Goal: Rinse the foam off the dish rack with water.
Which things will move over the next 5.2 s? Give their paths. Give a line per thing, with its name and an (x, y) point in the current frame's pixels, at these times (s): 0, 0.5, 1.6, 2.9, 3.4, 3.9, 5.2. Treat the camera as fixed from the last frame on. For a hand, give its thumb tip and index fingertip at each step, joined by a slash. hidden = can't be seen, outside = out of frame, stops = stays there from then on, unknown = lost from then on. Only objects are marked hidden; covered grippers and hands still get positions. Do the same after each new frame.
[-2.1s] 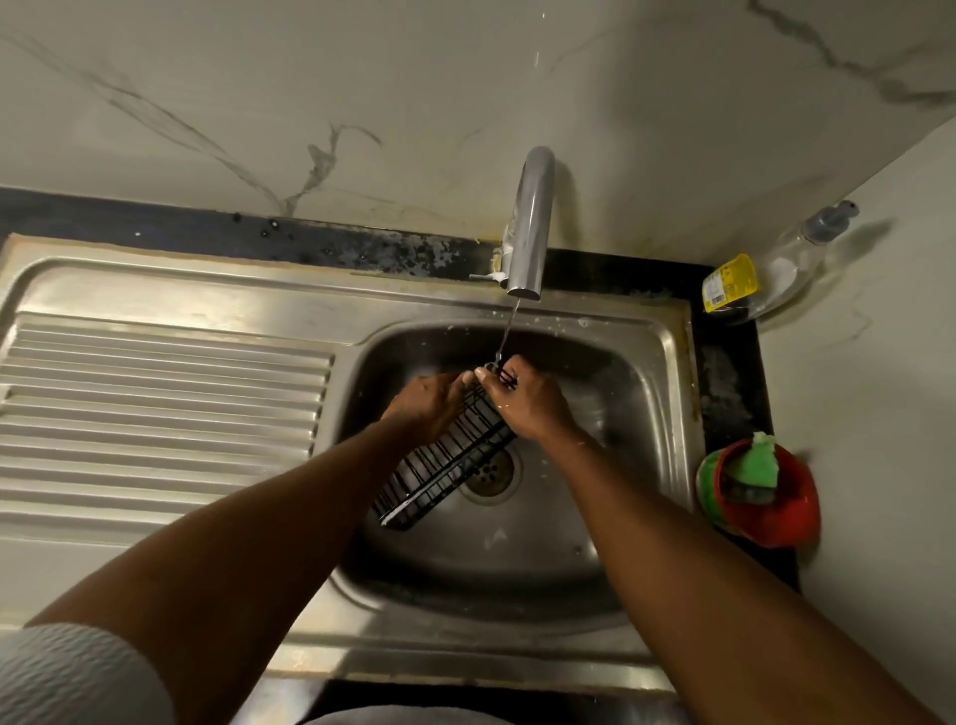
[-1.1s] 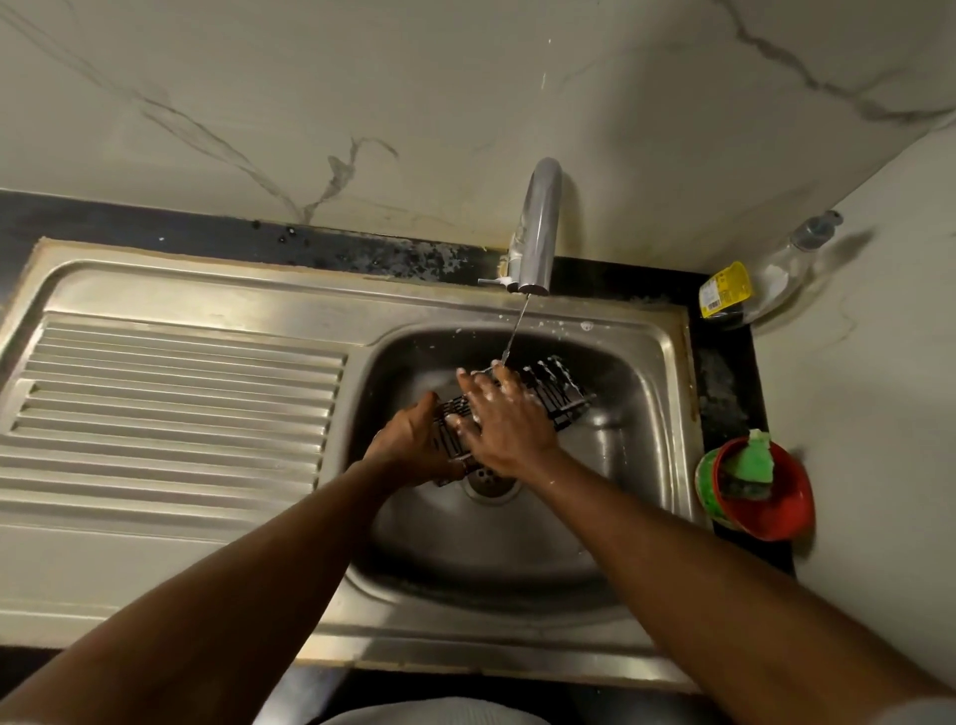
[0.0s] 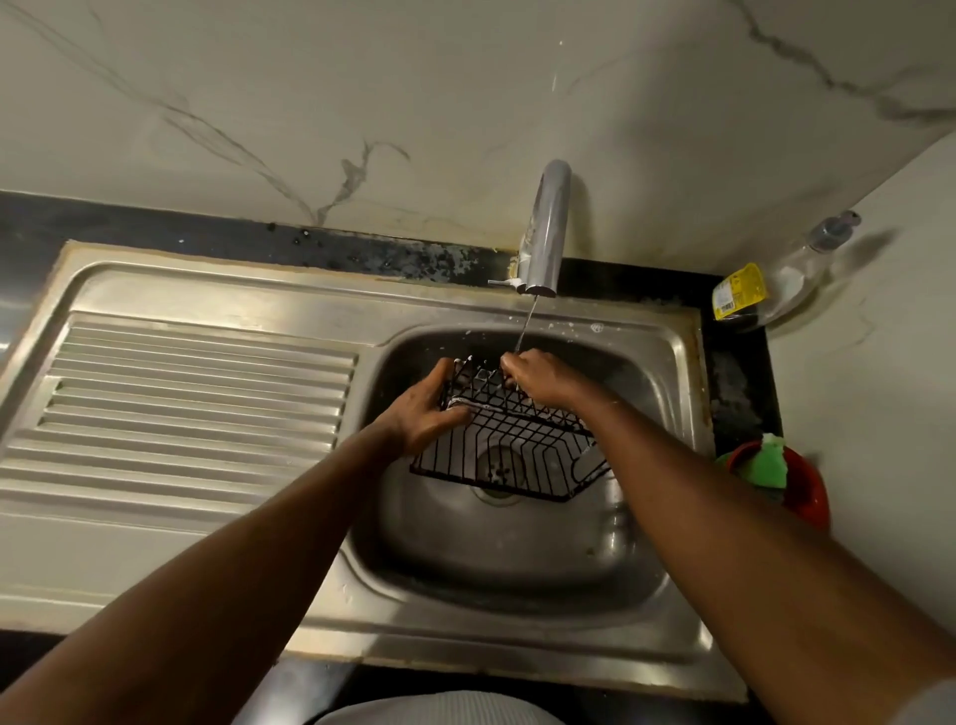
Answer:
black wire dish rack: (511, 433) (517, 419) (530, 399) (569, 397) (569, 389) (501, 386) (452, 354)
left hand: (476, 409)/(450, 354) (450, 355)/(464, 379) (453, 345)/(474, 374) (500, 343)/(512, 394) (490, 343)/(509, 370) (441, 325)/(451, 359) (425, 308)/(439, 314)
right hand: (503, 353)/(510, 387) (528, 319)/(534, 317) (476, 409)/(457, 369) (596, 373)/(609, 373) (636, 354)/(671, 321) (592, 362)/(586, 360) (506, 413)/(504, 422)

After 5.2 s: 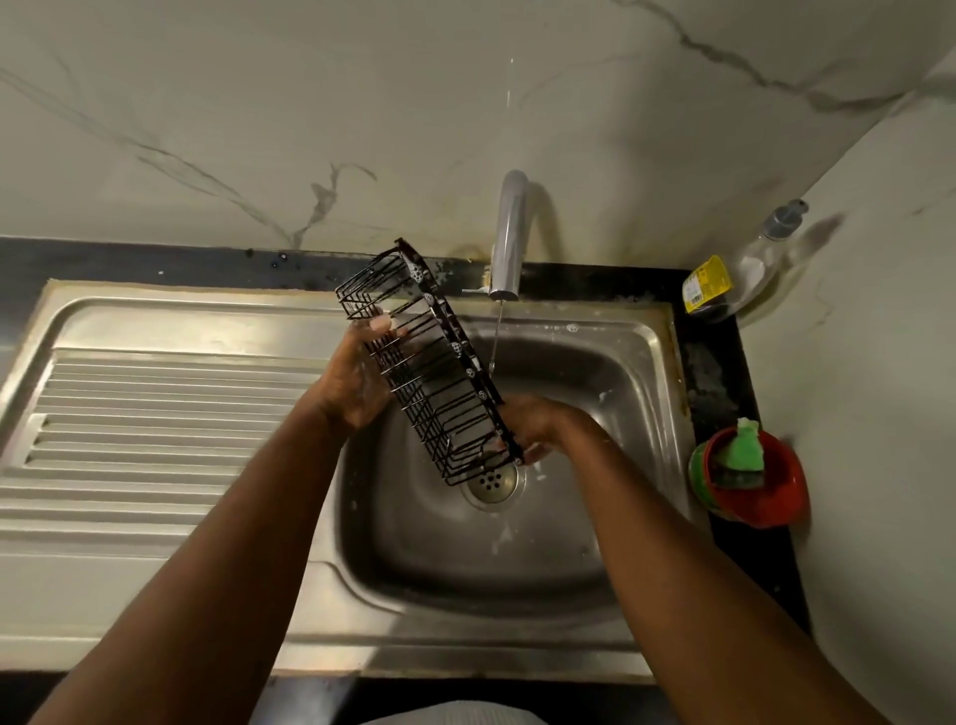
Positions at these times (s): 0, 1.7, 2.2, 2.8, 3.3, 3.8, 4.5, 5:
black wire dish rack: (430, 363) (444, 418) (427, 406) (423, 355) (425, 346) (444, 357) (446, 402) (469, 469)
left hand: (398, 320)/(413, 325) (397, 332)/(452, 373) (399, 380)/(409, 392) (399, 436)/(421, 437) (407, 401)/(425, 406) (405, 337)/(451, 351) (407, 371)/(446, 390) (446, 394)/(463, 424)
right hand: (490, 417)/(489, 427) (488, 350)/(487, 341) (482, 379)/(478, 392) (491, 359)/(494, 373) (488, 374)/(481, 373) (479, 422)/(467, 417) (492, 349)/(496, 335) (496, 367)/(505, 345)

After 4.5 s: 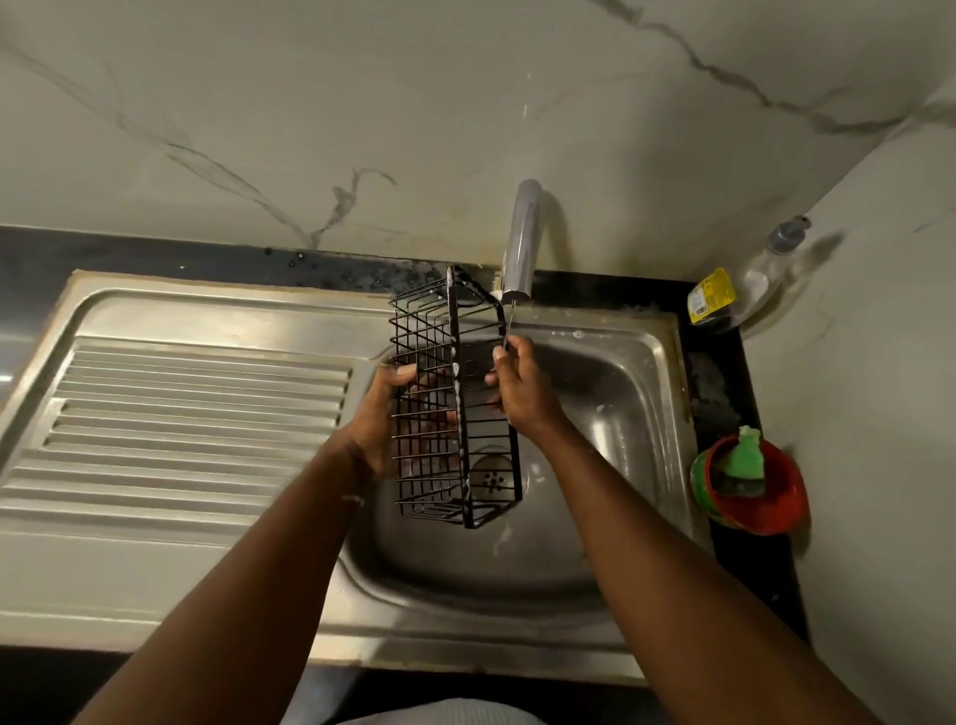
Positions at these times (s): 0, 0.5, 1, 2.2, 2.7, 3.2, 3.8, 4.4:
black wire dish rack: (454, 401) (474, 467) (465, 474) (449, 447) (441, 422) (446, 384) (493, 399) (485, 393)
left hand: (418, 368)/(455, 388) (455, 392)/(470, 423) (441, 400)/(471, 440) (412, 412)/(449, 437) (398, 389)/(441, 399) (404, 375)/(443, 381) (392, 356)/(453, 388) (412, 359)/(420, 391)
right hand: (500, 351)/(504, 338) (503, 368)/(512, 348) (516, 353)/(504, 334) (516, 382)/(501, 396) (493, 398)/(485, 406) (494, 399)/(476, 424) (483, 440)/(484, 457) (602, 371)/(567, 387)

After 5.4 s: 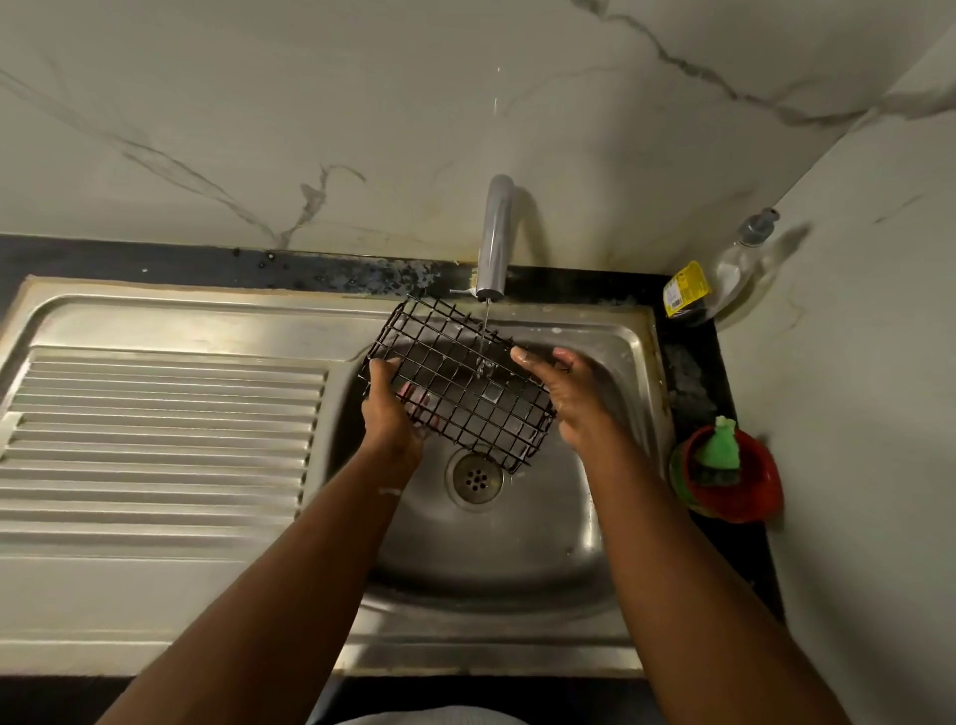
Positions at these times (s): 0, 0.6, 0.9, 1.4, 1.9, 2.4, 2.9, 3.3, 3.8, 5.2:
black wire dish rack: (463, 383) (469, 370) (457, 362) (467, 365) (466, 382) (464, 378) (466, 377) (458, 375) stops
left hand: (396, 362)/(405, 372) (398, 326)/(354, 309) (509, 352)/(457, 299) (538, 345)/(548, 319) (570, 396)/(560, 346) (481, 341)/(457, 293) (526, 370)/(521, 323) (512, 326)/(470, 292) (516, 372)/(535, 330) (555, 389)/(540, 333)
right hand: (516, 352)/(551, 347) (532, 336)/(518, 357) (553, 323)/(517, 352) (548, 337)/(516, 351) (561, 362)/(540, 367) (541, 342)/(520, 363) (566, 343)/(542, 363) (554, 337)/(523, 363) (542, 331)/(523, 351) (552, 336)/(528, 354)

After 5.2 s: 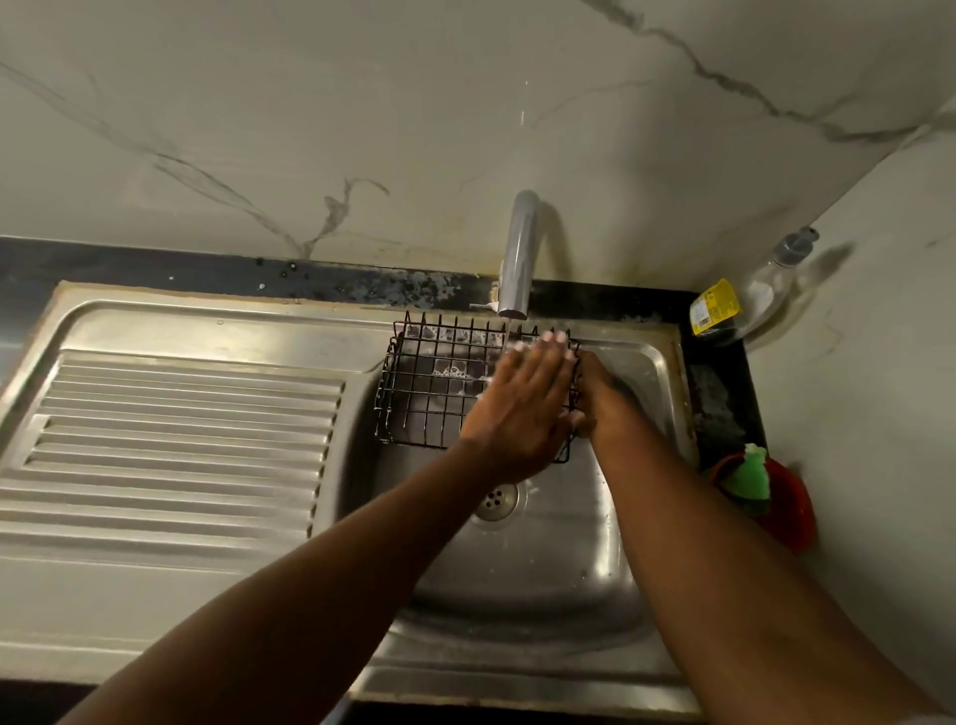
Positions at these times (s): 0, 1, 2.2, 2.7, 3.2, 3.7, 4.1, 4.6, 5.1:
black wire dish rack: (478, 387) (477, 387) (479, 388) (483, 396) (493, 409) (514, 394) (497, 394) stops
left hand: (577, 410)/(562, 351) (565, 421)/(571, 371) (414, 326)/(391, 335) (385, 357)/(419, 384) (390, 379)/(417, 416) (411, 370)/(439, 375) (389, 353)/(423, 383) (377, 357)/(411, 386) (385, 360)/(418, 390)
right hand: (573, 354)/(548, 371) (575, 354)/(550, 371) (566, 341)/(548, 372) (576, 350)/(563, 381) (586, 328)/(576, 358) (396, 366)/(420, 312) (548, 327)/(593, 334) (520, 326)/(555, 303) (478, 342)/(519, 306)

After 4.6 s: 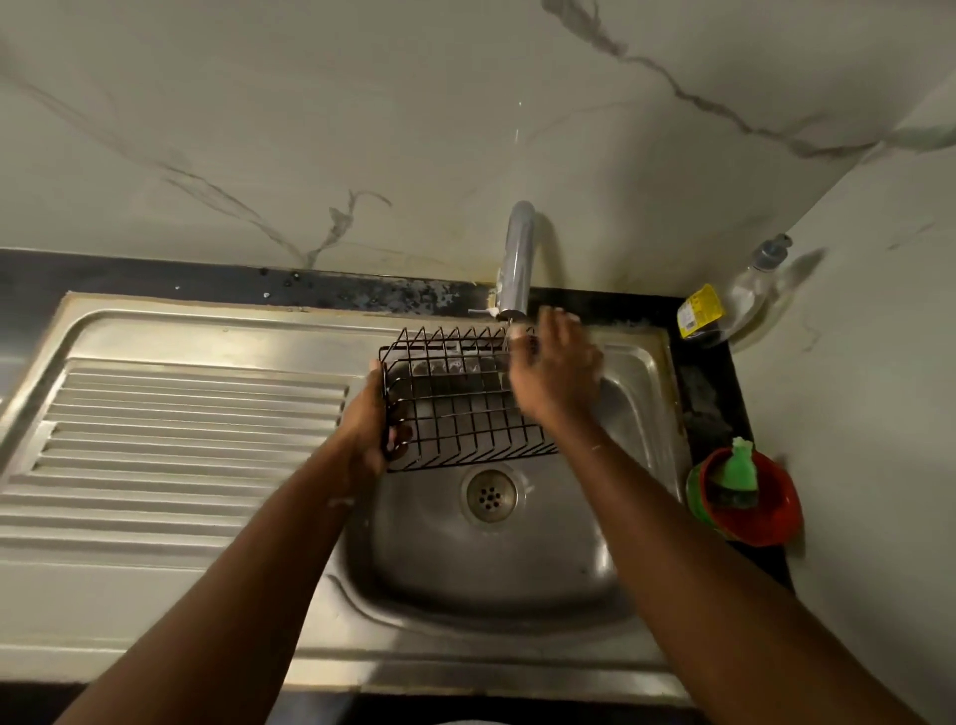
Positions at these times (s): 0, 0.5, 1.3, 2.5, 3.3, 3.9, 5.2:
black wire dish rack: (485, 396) (491, 394) (534, 422) (487, 393) (473, 401) (442, 399) (517, 402)
left hand: (381, 360)/(413, 389) (389, 363)/(421, 391) (505, 353)/(497, 379) (422, 356)/(430, 374) (405, 375)/(413, 388) (372, 372)/(382, 393) (464, 355)/(440, 378)
right hand: (518, 329)/(549, 307) (479, 344)/(516, 310) (621, 398)/(604, 438) (560, 323)/(565, 347) (561, 321)/(555, 330) (526, 320)/(520, 328) (612, 359)/(590, 380)

